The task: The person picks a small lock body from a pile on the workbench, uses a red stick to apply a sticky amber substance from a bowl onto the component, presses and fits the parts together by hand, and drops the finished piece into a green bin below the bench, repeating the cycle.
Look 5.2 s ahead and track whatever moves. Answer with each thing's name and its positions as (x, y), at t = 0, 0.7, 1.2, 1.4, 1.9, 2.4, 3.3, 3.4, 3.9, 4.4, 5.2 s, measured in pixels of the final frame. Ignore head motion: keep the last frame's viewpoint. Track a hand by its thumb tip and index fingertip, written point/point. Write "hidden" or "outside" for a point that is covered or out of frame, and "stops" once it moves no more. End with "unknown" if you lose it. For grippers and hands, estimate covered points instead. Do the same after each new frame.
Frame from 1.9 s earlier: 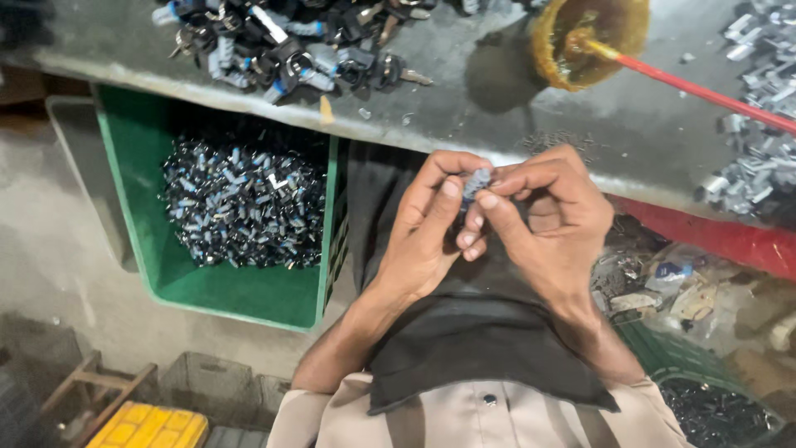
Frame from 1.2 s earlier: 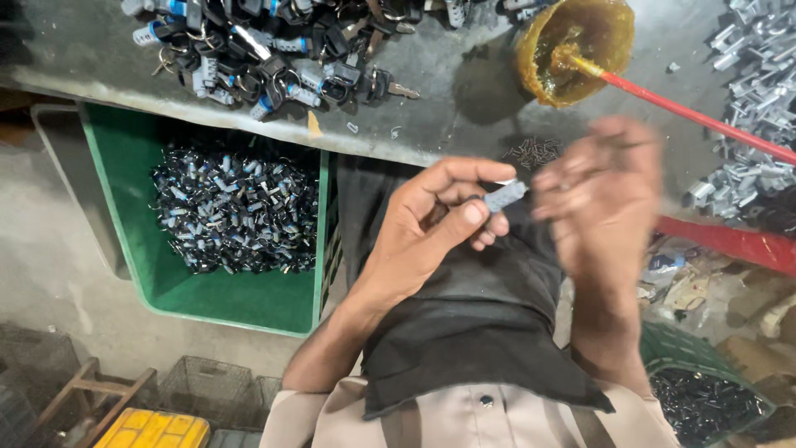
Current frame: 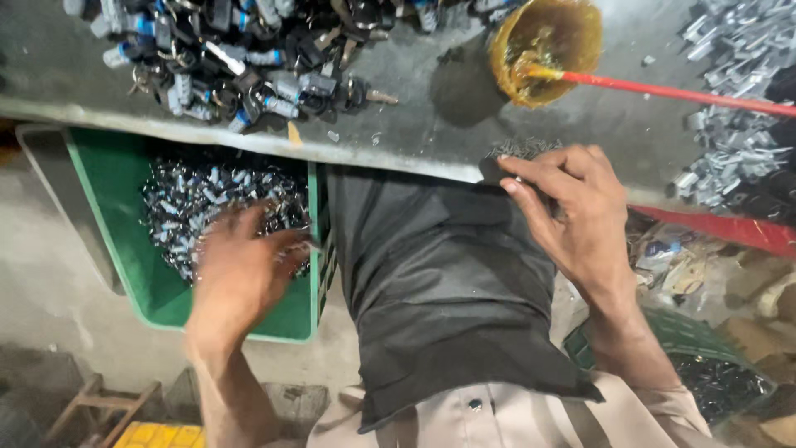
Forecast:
grey lock cylinder with keys: hidden hidden hidden hidden (400, 183) (391, 108) (385, 118) (411, 175) (581, 198) hidden hidden
grey lock cylinder with keys: hidden hidden hidden hidden hidden hidden hidden hidden (339, 76) (362, 228) (508, 210)
left hand: (322, 241)/(324, 222) (349, 127)/(334, 99) (348, 125)/(332, 91) (355, 127)/(344, 102) (385, 175)/(406, 177) (405, 115)/(397, 92) (390, 133)/(388, 109) (404, 181)/(409, 157) (355, 70)/(335, 34) (374, 229)/(379, 200) (492, 226)/(504, 203)
right hand: (508, 183)/(507, 157) (493, 188)/(492, 179) (502, 197)/(523, 201) (506, 199)/(524, 209) (505, 194)/(513, 194) (490, 195)/(499, 196) (465, 213)/(467, 207) (475, 210)/(471, 207) (625, 207)/(610, 206) unknown

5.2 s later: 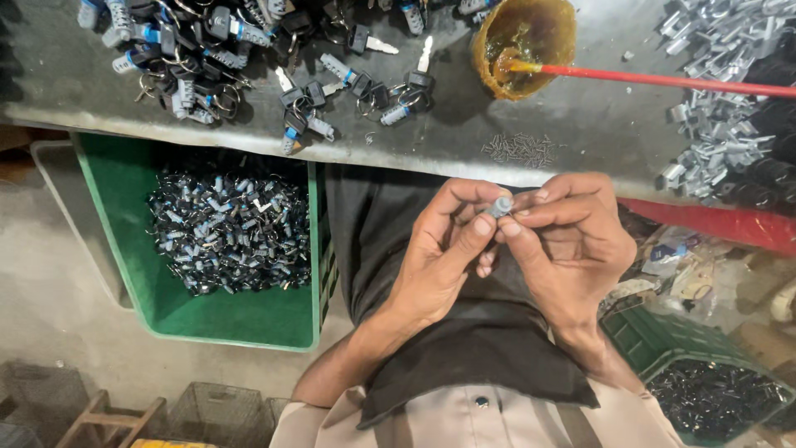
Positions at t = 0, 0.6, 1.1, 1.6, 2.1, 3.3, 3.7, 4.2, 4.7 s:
red-handled brush: (653, 80) (653, 80) (651, 111) (630, 82) stops
grey lock cylinder with keys: (500, 208) (477, 175) (476, 115) hidden hidden hidden hidden hidden hidden
grey lock cylinder with keys: (397, 113) (397, 113) (397, 113) (397, 113) (379, 141) (436, 153) (449, 184) (454, 190) (464, 196)
left hand: (484, 223)/(496, 201) (463, 194)/(474, 172) (447, 137)/(467, 127) (297, 229)/(292, 213) (379, 150)/(365, 137) (451, 160)/(448, 143) (443, 198)/(460, 168) (450, 203)/(464, 175) (450, 199)/(470, 177)
right hand: (510, 224)/(530, 217) (621, 146)/(669, 99) (719, 119)/(714, 115) (503, 193)/(501, 158) (484, 191)/(480, 174) (498, 171)/(505, 164) (464, 198)/(479, 187) (468, 201)/(486, 198) (477, 196)/(492, 168)

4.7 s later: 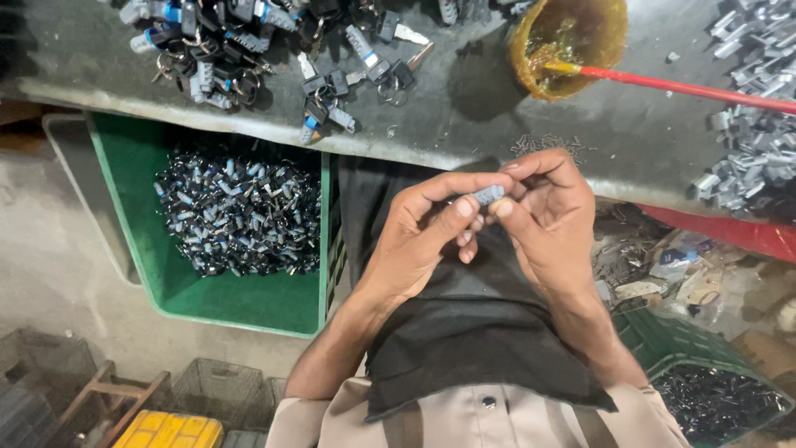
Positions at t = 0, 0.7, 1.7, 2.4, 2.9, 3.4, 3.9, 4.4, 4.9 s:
red-handled brush: (678, 87) (678, 87) (678, 87) (687, 94) (673, 93) (673, 93) (673, 93) (673, 93) (692, 119)
grey lock cylinder with keys: (486, 197) (405, 174) (493, 191) (510, 126) hidden hidden hidden hidden hidden
grey lock cylinder with keys: (308, 128) (308, 128) (308, 128) (308, 128) (335, 120) (375, 108) (479, 174) (511, 178) (525, 92)
left hand: (473, 200)/(494, 178) (409, 184)/(411, 163) (466, 199)/(482, 179) (482, 134)/(515, 122) (337, 136)/(352, 106) (353, 106)/(400, 105) (464, 185)/(481, 168) (486, 193)/(504, 172) (483, 114)/(509, 105)
right hand: (501, 197)/(518, 169) (465, 185)/(461, 156) (597, 163)/(641, 114) (701, 121)/(702, 107) (480, 190)/(473, 157) (509, 182)/(512, 175) (490, 192)/(504, 179) (616, 162)/(648, 110) (764, 121)/(761, 118)

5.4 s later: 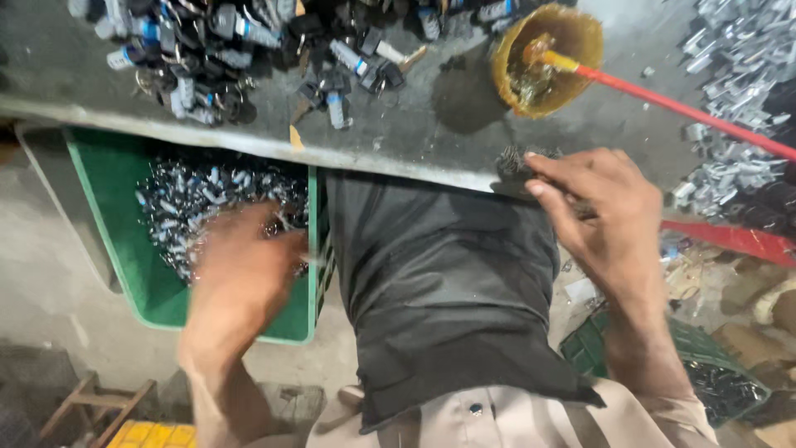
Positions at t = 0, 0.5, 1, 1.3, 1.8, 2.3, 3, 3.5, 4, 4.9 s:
grey lock cylinder with keys: (336, 109) (348, 109) (437, 172) (441, 193) (457, 168) (455, 184) (469, 195) (483, 203) (458, 193) (477, 219)
left hand: (310, 246)/(314, 233) (350, 128)/(327, 118) (427, 177)/(440, 185) (470, 200)/(467, 196) (467, 170)/(458, 162) (455, 198)/(448, 173) (464, 205)/(454, 191) (468, 210)/(468, 198) (456, 203)/(469, 178) (463, 219)/(483, 199)
right hand: (534, 178)/(534, 150) (490, 197)/(487, 163) (495, 202)/(498, 189) (483, 209)/(495, 192) (487, 184)/(497, 173) (473, 199)/(493, 196) (483, 200)/(504, 198) (490, 211)/(506, 203) (496, 198)/(511, 191) (496, 223)/(526, 189)

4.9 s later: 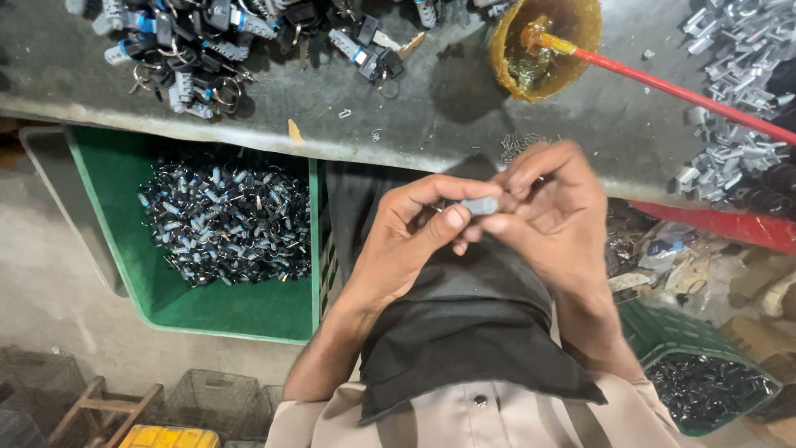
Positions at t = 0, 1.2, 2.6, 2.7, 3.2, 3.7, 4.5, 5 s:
red-handled brush: (662, 85) (662, 85) (662, 85) (662, 85) (664, 86) (684, 91) (657, 94) (657, 94)
grey lock cylinder with keys: (348, 46) (348, 46) (463, 183) (463, 185) (496, 124) (500, 97) hidden hidden
grey lock cylinder with keys: hidden hidden (301, 45) (301, 45) (301, 45) (301, 45) (337, 64) (461, 182)
left hand: (464, 207)/(484, 187) (320, 227)/(319, 209) (459, 202)/(476, 175) (460, 202)/(478, 176) (473, 143)/(485, 125) (467, 114)/(493, 113) (347, 61)/(318, 50) (445, 186)/(468, 173)
right hand: (497, 210)/(527, 175) (499, 188)/(501, 153) (481, 192)/(497, 181) (483, 195)/(498, 182) (665, 117)/(695, 88) (719, 105)/(714, 96) (487, 186)/(481, 168) (484, 202)/(501, 195)

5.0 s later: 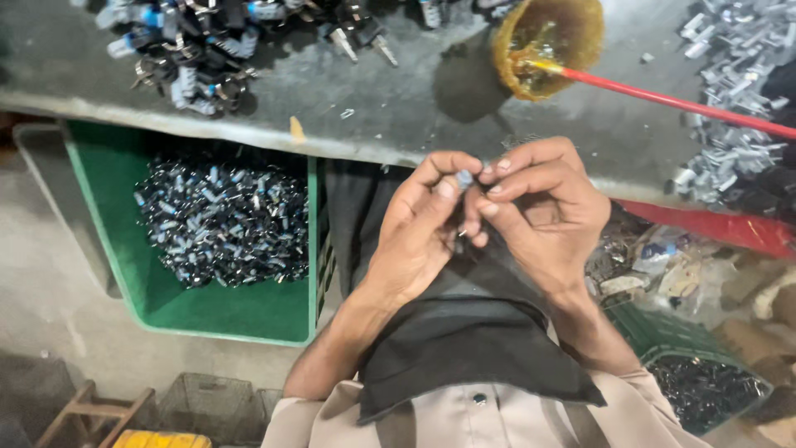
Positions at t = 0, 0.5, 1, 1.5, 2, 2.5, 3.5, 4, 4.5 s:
red-handled brush: (659, 100) (659, 100) (659, 100) (659, 100) (674, 102) (686, 105) (678, 97) (678, 97) hidden
grey lock cylinder with keys: (463, 180) (443, 179) (450, 181) (463, 190) (492, 100) (511, 90) hidden hidden hidden
pile of keyed lock cylinders: (218, 32) (218, 32) (218, 32) (218, 32) (218, 32) (218, 32) outside outside outside
left hand: (446, 185)/(469, 172) (461, 191)/(474, 179) (450, 192)/(468, 161) (453, 199)/(475, 177) (467, 116)/(485, 105) (476, 108)/(500, 96) (174, 15)/outside (287, 13)/outside outside
right hand: (484, 201)/(501, 194) (488, 198)/(506, 189) (468, 202)/(487, 192) (472, 204)/(495, 190) (670, 108)/(685, 101) (726, 107)/(723, 101) unknown

